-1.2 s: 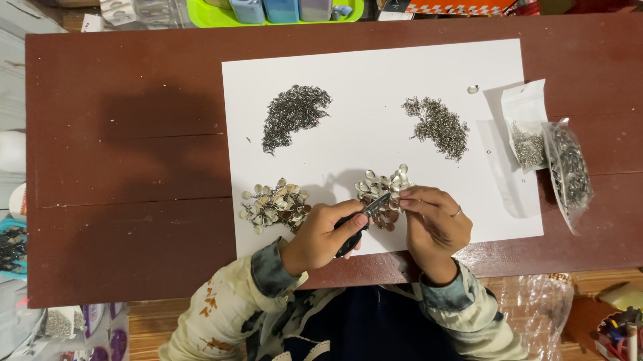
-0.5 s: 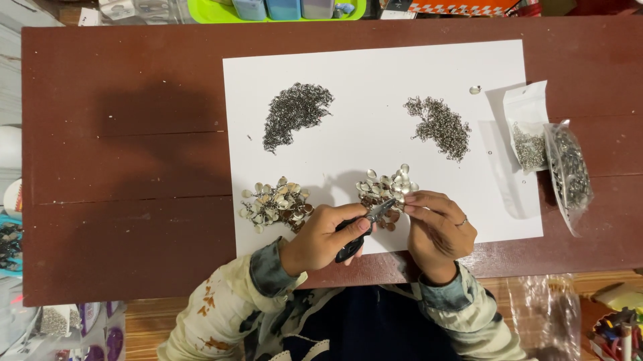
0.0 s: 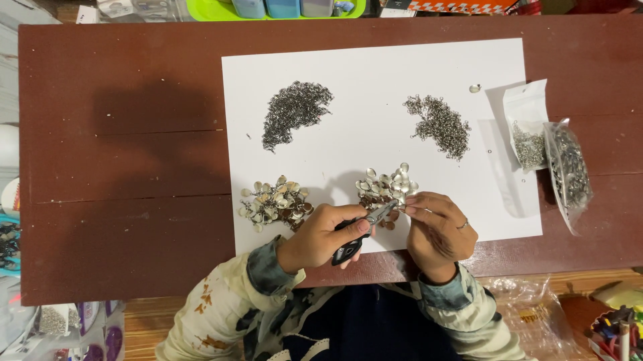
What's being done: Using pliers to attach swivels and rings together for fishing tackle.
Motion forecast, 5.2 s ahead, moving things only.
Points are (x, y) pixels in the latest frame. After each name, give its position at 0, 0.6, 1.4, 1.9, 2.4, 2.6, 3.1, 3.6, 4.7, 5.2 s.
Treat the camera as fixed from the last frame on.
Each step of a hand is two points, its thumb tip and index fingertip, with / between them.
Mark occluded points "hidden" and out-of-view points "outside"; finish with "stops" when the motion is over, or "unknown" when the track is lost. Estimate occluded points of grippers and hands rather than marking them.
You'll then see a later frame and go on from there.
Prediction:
black-handled pliers: (365, 226) (363, 230) (360, 201) (360, 203) (360, 201) (361, 201) (362, 204) (357, 205) stops
small metal spinner blade with ring: (401, 204) (402, 208) (392, 191) (390, 191) (391, 191) (392, 191) (393, 195) (387, 198) stops
left hand: (367, 223)/(370, 241) (365, 232)/(380, 236) (352, 211)/(361, 197) (354, 211)/(356, 202) (342, 212)/(354, 200) (339, 211)/(353, 200) (344, 210)/(353, 201) (343, 212)/(346, 206) (334, 211)/(341, 202) (339, 209)/(345, 203)
right hand: (404, 196)/(403, 212) (408, 203)/(405, 215) (391, 190)/(395, 187) (391, 189)/(394, 186) (394, 189)/(397, 187) (394, 189)/(398, 188) (392, 187)/(396, 185) (385, 198)/(381, 199) (386, 192)/(378, 189) (388, 194)/(380, 190)

